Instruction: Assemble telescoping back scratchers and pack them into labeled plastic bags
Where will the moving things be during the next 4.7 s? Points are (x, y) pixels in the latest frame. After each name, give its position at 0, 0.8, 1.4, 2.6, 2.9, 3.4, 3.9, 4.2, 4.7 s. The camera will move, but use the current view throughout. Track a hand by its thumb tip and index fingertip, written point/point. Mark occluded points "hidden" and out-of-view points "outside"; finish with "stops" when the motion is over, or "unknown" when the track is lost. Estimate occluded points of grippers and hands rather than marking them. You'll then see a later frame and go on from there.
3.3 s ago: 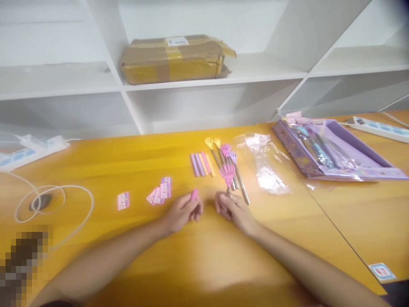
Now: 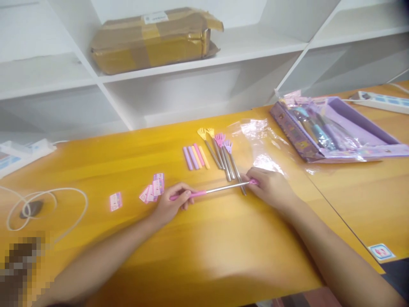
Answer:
pink handle sleeve: (183, 196) (193, 198) (191, 201) (193, 212) (195, 212) (196, 212) (191, 207) (177, 192) (140, 198)
telescoping metal rod with pink claw: (231, 186) (237, 189) (233, 194) (225, 205) (224, 206) (223, 207) (218, 204) (208, 197) (193, 191)
left hand: (191, 191)/(194, 194) (195, 201)/(194, 197) (193, 204)/(197, 201) (202, 212)/(201, 209) (202, 212)/(201, 210) (204, 213)/(203, 211) (203, 208)/(200, 205) (187, 193)/(186, 193) (160, 187)/(178, 181)
right hand: (243, 177)/(252, 185) (248, 177)/(261, 187) (242, 180)/(254, 194) (224, 194)/(233, 205) (222, 196)/(229, 208) (220, 200)/(227, 211) (218, 200)/(222, 204) (213, 199)/(216, 200) (198, 203)/(193, 189)

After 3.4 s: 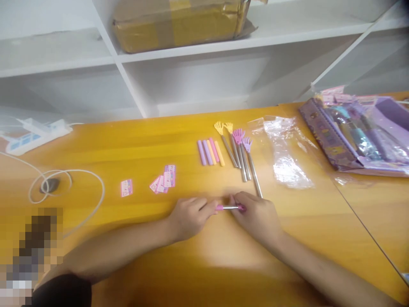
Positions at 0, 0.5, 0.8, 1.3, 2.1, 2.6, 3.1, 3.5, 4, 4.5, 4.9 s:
pink handle sleeve: (206, 209) (201, 203) (189, 186) (161, 190) hidden hidden hidden (55, 113) (46, 107) (79, 100) (72, 104)
telescoping metal rod with pink claw: (235, 207) (230, 203) (222, 195) (223, 190) (204, 187) (221, 122) (261, 89) (252, 101) (243, 104) (234, 94) (239, 98)
left hand: (215, 211)/(213, 209) (214, 206)/(210, 203) (200, 189)/(198, 188) (182, 181)/(206, 177) (177, 183)/(178, 185) (124, 138)/(122, 131) (106, 120)/(101, 118) (117, 118)/(117, 110) (113, 115)/(104, 109) (117, 107)/(93, 104) (117, 110)/(87, 113)
right hand: (232, 199)/(240, 212) (230, 199)/(234, 204) (228, 199)/(229, 200) (232, 204)/(223, 187) (217, 186)/(214, 186) (323, 104)/(309, 109) unknown

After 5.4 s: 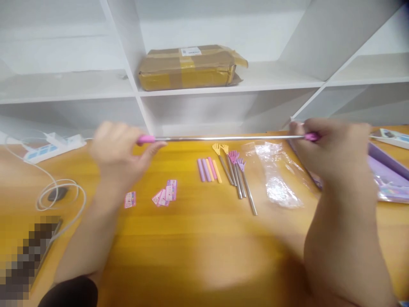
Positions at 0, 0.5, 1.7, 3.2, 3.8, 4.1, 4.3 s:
pink handle sleeve: (139, 139) (191, 179) (163, 160) (50, 118) (73, 122) (85, 124) (85, 124)
telescoping metal rod with pink claw: (235, 138) (221, 181) (205, 165) (245, 112) (254, 114) (253, 114) (241, 116)
left hand: (163, 144)/(141, 145) (205, 177)/(184, 177) (188, 165)/(195, 159) (94, 123)/(93, 114) (114, 125)/(111, 125) (113, 123)/(109, 121) (112, 123)/(110, 122)
right hand: (293, 130)/(311, 145) (231, 159)/(240, 176) (216, 165)/(210, 168) unknown

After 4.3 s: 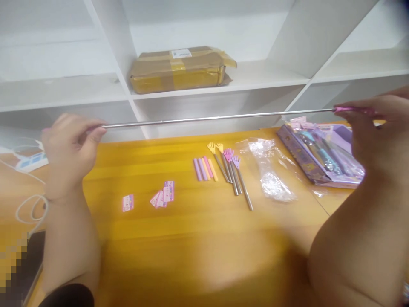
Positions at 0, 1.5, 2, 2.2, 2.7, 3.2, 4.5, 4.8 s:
pink handle sleeve: (80, 130) (160, 167) (165, 167) (166, 164) (164, 159) (128, 141) (86, 136) (130, 151)
telescoping metal rod with pink claw: (231, 117) (196, 167) (197, 168) (196, 168) (197, 169) (194, 145) (230, 125) (218, 138)
left hand: (107, 128)/(104, 127) (191, 168)/(191, 168) (190, 169)/(193, 167) (187, 168)/(189, 170) (186, 168)/(192, 167) (154, 142)/(155, 144) (129, 137)/(127, 132) (162, 145)/(160, 145)
right hand: (338, 110)/(343, 103) (203, 166)/(204, 175) (201, 169)/(203, 174) (200, 170)/(203, 177) (199, 171)/(202, 179) (222, 150)/(224, 154) (295, 125)/(294, 121) (258, 133)/(258, 133)

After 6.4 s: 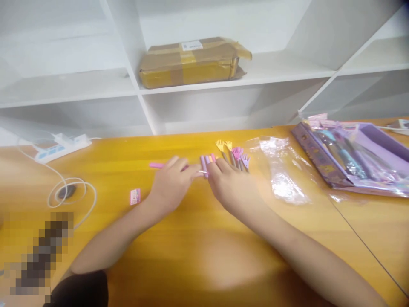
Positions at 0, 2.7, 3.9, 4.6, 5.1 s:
pink handle sleeve: (169, 167) (200, 222) (252, 216) (252, 224) (261, 220)
telescoping metal rod with pink claw: (204, 172) (217, 189) (251, 189) (228, 190) (227, 194)
clear plastic bag: hidden (195, 186) (178, 178) (184, 186) (191, 177)
left hand: (200, 174)/(197, 174) (222, 213)/(220, 209) (192, 175)/(188, 191) (206, 185)/(203, 181) (209, 184)/(210, 183)
right hand: (217, 174)/(213, 171) (215, 212)/(211, 212) (253, 186)/(239, 199) (228, 186)/(219, 196) (227, 192)/(223, 206)

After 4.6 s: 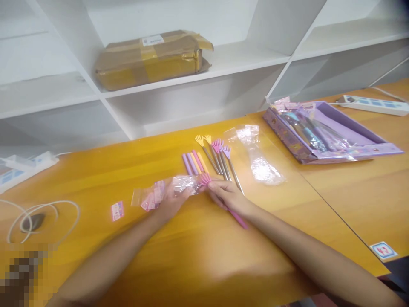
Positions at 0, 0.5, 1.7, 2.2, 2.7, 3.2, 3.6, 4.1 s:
pink handle sleeve: (236, 217) (244, 210) hidden (221, 189) (221, 191) (219, 191) (218, 188) (208, 186)
telescoping metal rod with pink claw: (211, 187) (210, 191) (208, 194) (196, 182) (193, 185) (191, 181) (189, 180) (176, 179)
clear plastic bag: (167, 191) (173, 181) (176, 186) (168, 179) (173, 181) (173, 174) (170, 175) (159, 175)
left hand: (189, 185)/(187, 181) (192, 184)/(194, 182) (203, 197)/(205, 192) (187, 178)/(186, 177) (191, 187)/(191, 185) (182, 174)/(191, 182) (187, 176)/(194, 182) (190, 180)/(194, 183)
right hand: (210, 182)/(203, 194) (209, 190)/(209, 203) (203, 195)/(206, 197) (212, 186)/(215, 195) (211, 189)/(212, 197) (207, 188)/(211, 198) (208, 186)/(223, 184) (208, 190)/(214, 185)

